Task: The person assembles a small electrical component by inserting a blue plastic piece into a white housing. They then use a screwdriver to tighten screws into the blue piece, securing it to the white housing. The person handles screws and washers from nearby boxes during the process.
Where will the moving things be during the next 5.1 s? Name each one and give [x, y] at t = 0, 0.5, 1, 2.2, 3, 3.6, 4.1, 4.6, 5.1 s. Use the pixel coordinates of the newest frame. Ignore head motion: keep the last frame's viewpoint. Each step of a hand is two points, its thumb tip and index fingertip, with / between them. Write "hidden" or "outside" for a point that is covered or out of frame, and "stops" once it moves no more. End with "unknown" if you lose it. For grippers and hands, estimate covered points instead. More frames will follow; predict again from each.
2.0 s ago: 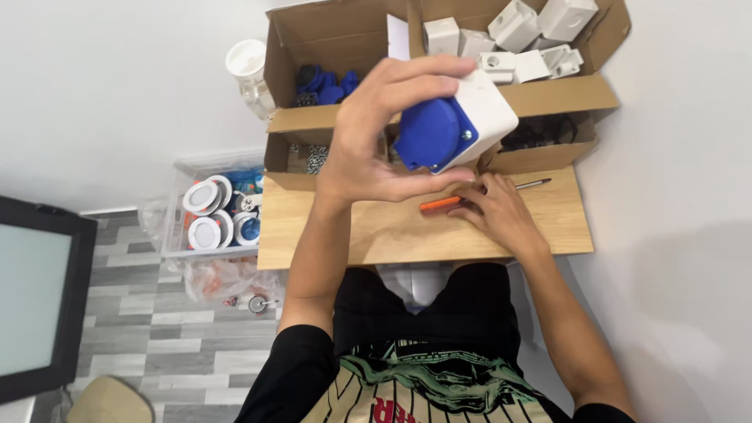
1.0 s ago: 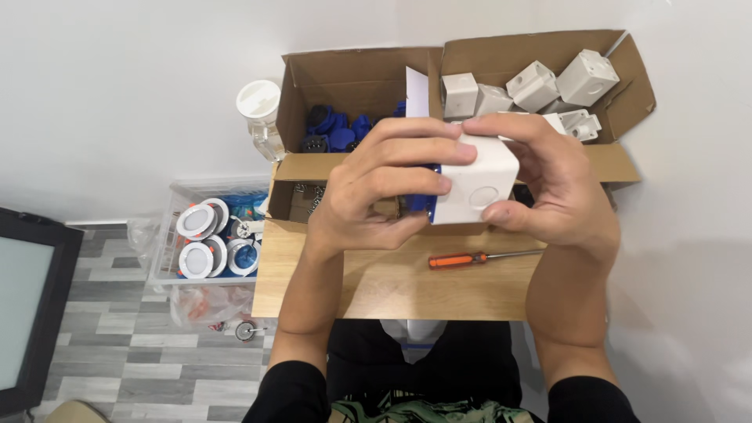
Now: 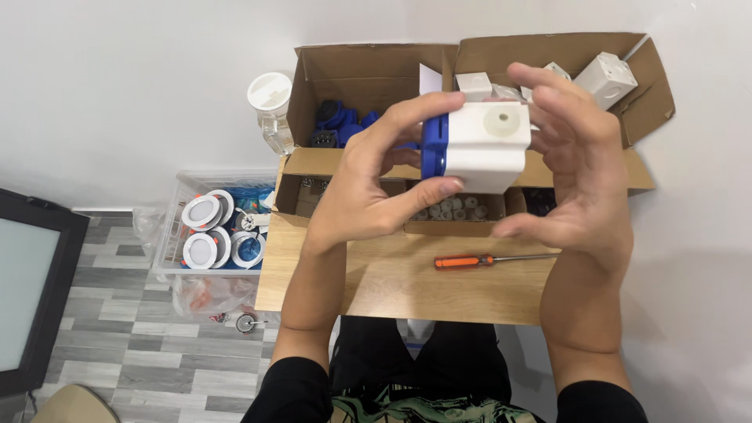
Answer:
assembled white socket box with blue lid: [476, 146] [480, 160] [455, 159] [467, 141] [426, 129] [120, 219] [194, 258] [237, 261] [237, 261]
left hand: [458, 181]/[454, 104] [461, 201]/[464, 148] [412, 175]/[457, 96] [462, 189]/[465, 136] [405, 98]/[436, 87] [172, 135]/[198, 129] [207, 233]/[219, 231] [216, 219]/[227, 218] [290, 106]/[260, 132]
right hand: [496, 238]/[544, 95] [502, 198]/[508, 117] [458, 199]/[472, 166] [474, 177]/[494, 86] [429, 151]/[400, 153] [415, 205]/[407, 165] [511, 189]/[513, 200] [524, 191]/[521, 194] [464, 249]/[468, 210]

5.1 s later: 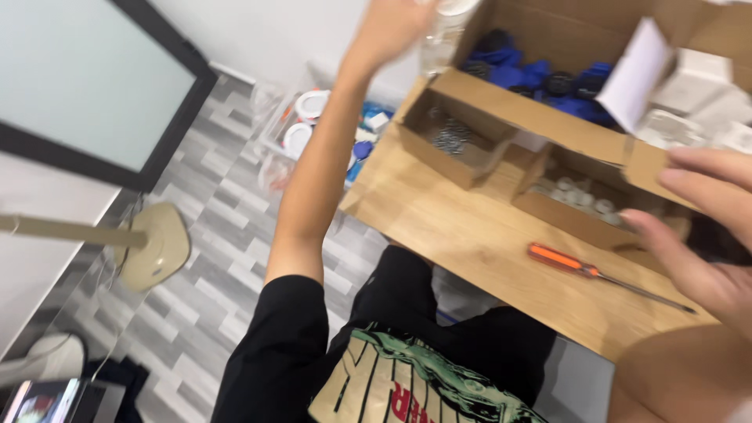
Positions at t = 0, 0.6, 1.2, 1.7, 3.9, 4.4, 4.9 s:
blue socket insert with black terminal block: hidden hidden hidden [524, 83] [514, 260] stops
left hand: outside/[449, 14] [524, 81]/[530, 44] [529, 68]/[532, 46] [520, 103]/[511, 77] [519, 295]/[498, 248] [520, 300]/[496, 250] [519, 299]/[502, 247]
right hand: [635, 223]/[677, 178] [724, 236]/outside [745, 241]/outside unknown

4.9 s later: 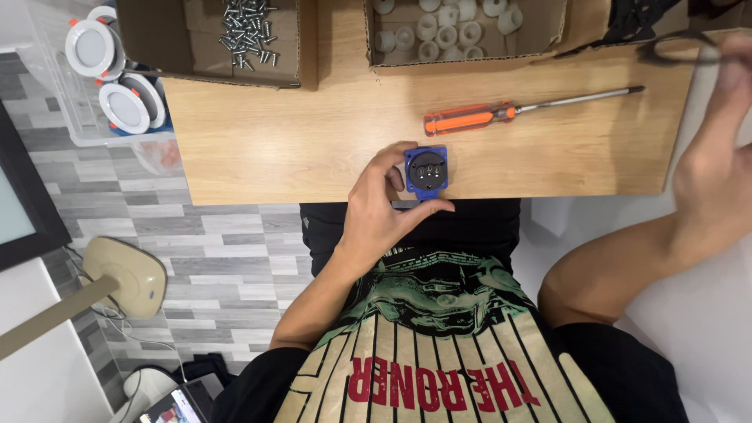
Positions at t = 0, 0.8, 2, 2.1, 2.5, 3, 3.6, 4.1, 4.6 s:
black rubber gasket: hidden [444, 200] [438, 165] stops
left hand: [451, 209]/[403, 160] [423, 225]/[405, 194] [419, 174]/[428, 175] [419, 173]/[428, 173] [421, 172]/[428, 172] [418, 171]/[425, 170] [421, 172]/[426, 167] [421, 172]/[424, 172] [423, 175]/[427, 179]

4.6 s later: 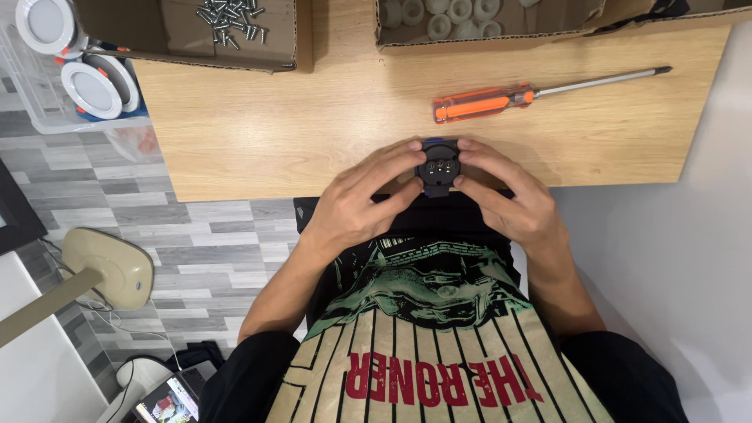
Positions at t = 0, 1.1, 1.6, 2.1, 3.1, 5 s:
blue socket insert with black terminal block: [438, 166] [437, 169] [437, 170] [436, 169] [440, 181] [406, 145]
black rubber gasket: [438, 169] [436, 171] [437, 171] [435, 170] [440, 186] [409, 144]
left hand: [425, 179]/[429, 183] [434, 197]/[410, 172] [436, 197]/[407, 173] [433, 194]/[407, 174] [427, 208]/[420, 156] [411, 178]/[401, 103]
right hand: [461, 170]/[448, 175] [455, 177]/[452, 184] [453, 178]/[449, 185] [477, 161]/[470, 146] [461, 164]/[463, 154] outside

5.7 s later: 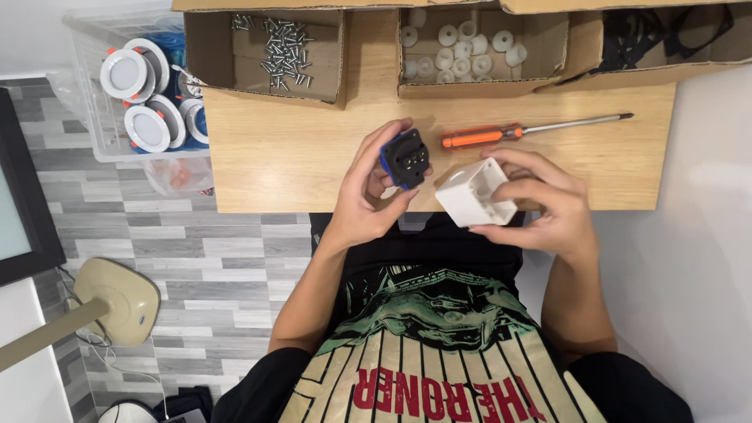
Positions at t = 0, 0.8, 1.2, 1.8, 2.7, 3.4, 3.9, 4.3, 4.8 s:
blue socket insert with black terminal block: [404, 160] [386, 175] [419, 185] [460, 195] [456, 194] [451, 191] [452, 189] [458, 192] [458, 191]
black rubber gasket: [407, 159] [386, 174] [420, 184] hidden hidden hidden hidden hidden hidden
white plastic housing: [476, 195] [454, 191] stops
left hand: [415, 189]/[399, 123] [383, 211]/[380, 147] [424, 212]/[406, 157] [466, 219]/[463, 173] [462, 216]/[462, 180] [459, 215]/[466, 179] [458, 208]/[467, 176] [462, 215]/[463, 179] [464, 215]/[464, 179]
right hand: [470, 222]/[496, 201] [458, 212]/[459, 173] [455, 213]/[457, 161] [458, 217]/[459, 158] [458, 214]/[460, 160] [475, 194]/[453, 157] [472, 194]/[451, 158] [458, 99]/[449, 58] [429, 31]/[425, 30]

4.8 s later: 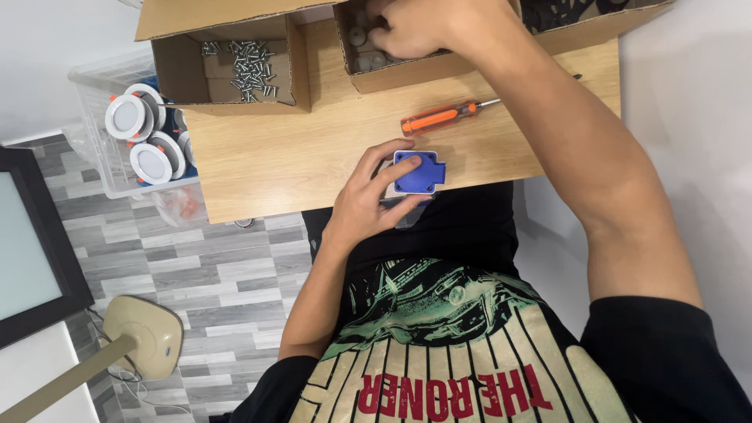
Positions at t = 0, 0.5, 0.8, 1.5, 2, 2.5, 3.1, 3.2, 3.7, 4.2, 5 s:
blue socket insert with black terminal block: [417, 173] [419, 174] [420, 174] [415, 175] [401, 170] [394, 169] [393, 175] [393, 176] [394, 183] [395, 184] [402, 189]
white plastic housing: [415, 176] [417, 176] [417, 176] [413, 177] [401, 171] [397, 168] [397, 173] [398, 174] [397, 179] [399, 181] [405, 185]
small white threaded plug: hidden hidden hidden [454, 120] [444, 157] [434, 166] [431, 171] [432, 172] [429, 178] [432, 180] [435, 184]
left hand: [428, 195]/[419, 160] [429, 196]/[420, 159] [430, 197]/[421, 159] [420, 193]/[415, 162] [414, 191]/[399, 154] [413, 190]/[388, 151] [411, 192]/[388, 160] [412, 193]/[389, 161] [410, 196]/[391, 169] [412, 202]/[390, 170] [414, 202]/[401, 178]
right hand: [376, 34]/[376, 35] [427, 36]/[402, 23] [420, 34]/[403, 28] [449, 128]/[442, 114] [448, 165]/[444, 148] [438, 172]/[432, 160] [432, 175]/[431, 160] [429, 176]/[430, 159] [430, 166]/[436, 180] [439, 193]/[432, 167] [442, 169]/[444, 195]

